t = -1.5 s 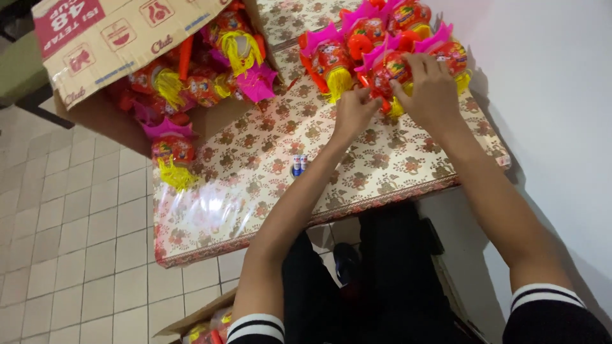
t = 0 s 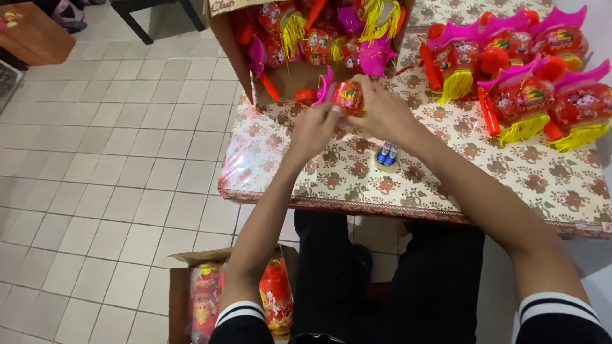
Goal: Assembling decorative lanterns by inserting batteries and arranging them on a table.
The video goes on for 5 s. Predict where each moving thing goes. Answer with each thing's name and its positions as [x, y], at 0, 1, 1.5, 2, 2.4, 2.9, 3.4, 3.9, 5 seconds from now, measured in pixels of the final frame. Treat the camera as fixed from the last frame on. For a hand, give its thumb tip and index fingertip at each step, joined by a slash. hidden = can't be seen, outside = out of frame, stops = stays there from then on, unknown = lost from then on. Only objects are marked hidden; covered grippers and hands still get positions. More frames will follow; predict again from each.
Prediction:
red lantern with pink top and yellow tassel: [345, 97] [408, 88] [432, 78] stops
orange lantern handle: hidden [359, 104] [369, 123] [375, 126] [373, 119] [372, 121] [372, 121] [370, 123] [358, 110]
left hand: [345, 110]/[346, 116] [350, 107]/[342, 121] [371, 133]/[369, 119] [369, 127]/[365, 129] [368, 127]/[372, 111] [375, 132]/[373, 115] [376, 130]/[375, 117] [378, 131]/[371, 123] [367, 110]/[367, 107]
right hand: [341, 123]/[350, 86] [414, 94]/[419, 66] [380, 121]/[383, 111] [379, 130]/[384, 114] [382, 125]/[392, 112] [381, 125]/[390, 112] [381, 127]/[389, 115] [384, 128]/[389, 121] [380, 124]/[383, 116]

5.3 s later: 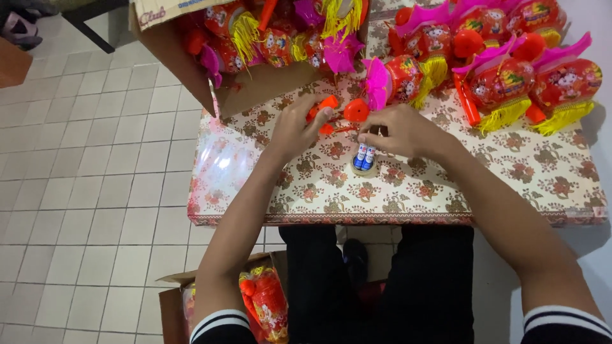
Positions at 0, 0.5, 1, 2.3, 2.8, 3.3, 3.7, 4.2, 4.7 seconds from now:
orange lantern handle: [321, 108] [330, 118] [331, 120] [309, 111] [318, 117] [328, 121] [331, 125] [332, 119] [334, 119]
blue and white battery: [360, 157] [359, 138] [357, 116] hidden hidden hidden hidden hidden hidden
blue and white battery: [368, 158] [366, 144] [361, 126] [327, 118] [334, 113] hidden hidden hidden hidden
left hand: [330, 109]/[329, 102] [338, 125]/[340, 113] [340, 127]/[344, 114] [323, 110]/[317, 118] [325, 125]/[326, 115] [335, 129]/[338, 122] [337, 129]/[339, 120] [331, 129]/[332, 118] [333, 124]/[335, 118]
right hand: [358, 136]/[361, 136] [363, 138]/[364, 131] [361, 121]/[361, 109] [330, 142]/[337, 126] [337, 142]/[340, 130] [343, 127]/[342, 115] [344, 130]/[342, 118] [349, 122]/[346, 110] [351, 122]/[350, 108]

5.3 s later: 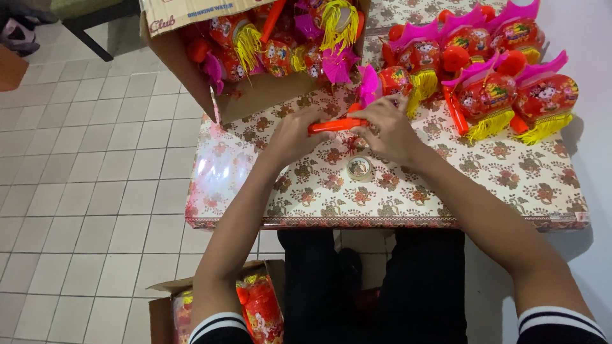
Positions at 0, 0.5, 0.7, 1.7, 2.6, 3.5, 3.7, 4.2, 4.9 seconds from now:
orange lantern handle: [335, 125] [333, 127] [335, 130] [337, 125] [336, 128] [344, 124] [345, 123] [345, 123] [304, 84]
left hand: [333, 136]/[326, 125] [334, 134]/[331, 125] [334, 142]/[333, 126] [337, 134]/[337, 117] [333, 133]/[329, 127] [330, 121]/[329, 122] [335, 121]/[332, 120] [341, 131]/[342, 116] [303, 96]/[308, 87]
right hand: [350, 129]/[351, 117] [350, 133]/[350, 121] [349, 134]/[351, 121] [350, 129]/[350, 117] [349, 129]/[354, 120] [356, 119]/[357, 117] [364, 113]/[361, 122] [360, 116]/[364, 116] [373, 111]/[386, 70]

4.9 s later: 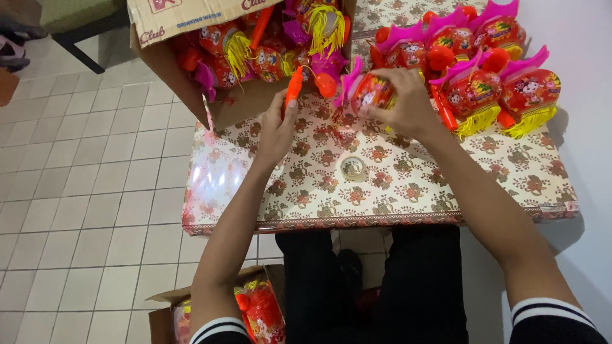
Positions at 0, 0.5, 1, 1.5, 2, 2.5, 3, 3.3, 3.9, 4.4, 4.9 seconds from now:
red lantern with pink top and yellow tassel: [373, 92] [364, 92] [360, 98] [358, 100] [356, 93] [361, 86] stops
orange lantern handle: [294, 88] [284, 87] [313, 112] [324, 137] [326, 139] [328, 135] [334, 136] [330, 132] [331, 132] [331, 136] [330, 137]
left hand: [293, 101]/[298, 91] [284, 98]/[293, 102] [311, 122]/[317, 121] [326, 144]/[325, 143] [327, 150]/[328, 137] [331, 143]/[331, 132] [332, 137]/[318, 146] [329, 141]/[333, 125] [332, 140]/[328, 127] [332, 147]/[329, 131] [334, 149]/[330, 132]
right hand: [363, 112]/[373, 72] [379, 83]/[381, 67] [359, 104]/[369, 76] [357, 119]/[359, 83] [366, 98]/[364, 85] [337, 139]/[343, 127] [337, 140]/[342, 126] [336, 136]/[342, 121] [338, 136]/[343, 123] [341, 139]/[348, 130] [341, 140]/[350, 131]

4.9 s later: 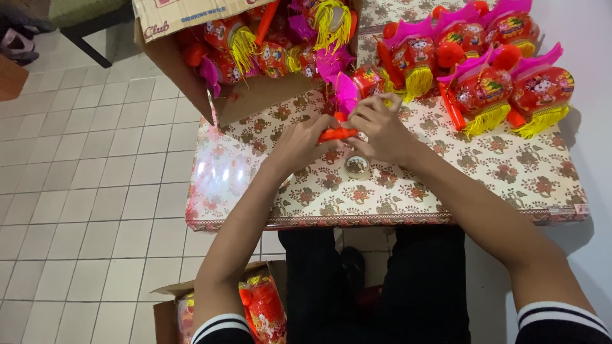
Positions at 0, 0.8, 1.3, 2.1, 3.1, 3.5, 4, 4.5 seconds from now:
orange lantern handle: [335, 135] [334, 130] [336, 136] [327, 135] [314, 122] [311, 119] [314, 114] [320, 122]
blue and white battery: hidden hidden hidden [339, 132] [347, 129] [350, 128] [358, 153] [360, 163]
left hand: [338, 146]/[335, 130] [335, 140]/[333, 130] [338, 148]/[336, 132] [335, 133]/[336, 132] [337, 137]/[342, 129] [333, 128]/[338, 122] [319, 120]/[318, 111] [327, 127]/[327, 116]
right hand: [345, 137]/[355, 129] [341, 135]/[351, 134] [343, 137]/[351, 132] [344, 137]/[345, 128] [348, 143]/[350, 134] [348, 131]/[351, 127] [367, 148]/[357, 143] [365, 155]/[356, 150]

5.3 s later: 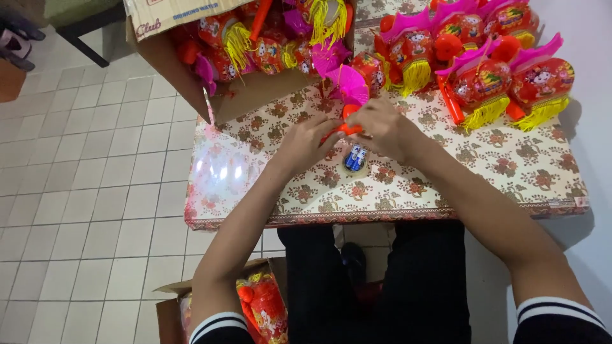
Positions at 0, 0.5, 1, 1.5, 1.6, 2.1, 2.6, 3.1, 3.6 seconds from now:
orange lantern handle: [333, 135] [332, 130] [336, 127] [341, 126] [338, 125] stops
left hand: [343, 135]/[343, 126] [340, 131]/[341, 120] [345, 135]/[345, 119] [342, 129]/[340, 122] [341, 132]/[339, 121] [338, 128]/[326, 140] [333, 131]/[337, 122] [337, 135]/[339, 122] [335, 136]/[334, 126]
right hand: [350, 138]/[349, 128] [345, 137]/[343, 123] [349, 129]/[349, 116] [346, 132]/[347, 119] [346, 131]/[347, 117] [345, 132]/[346, 118] [345, 129]/[343, 113] stops

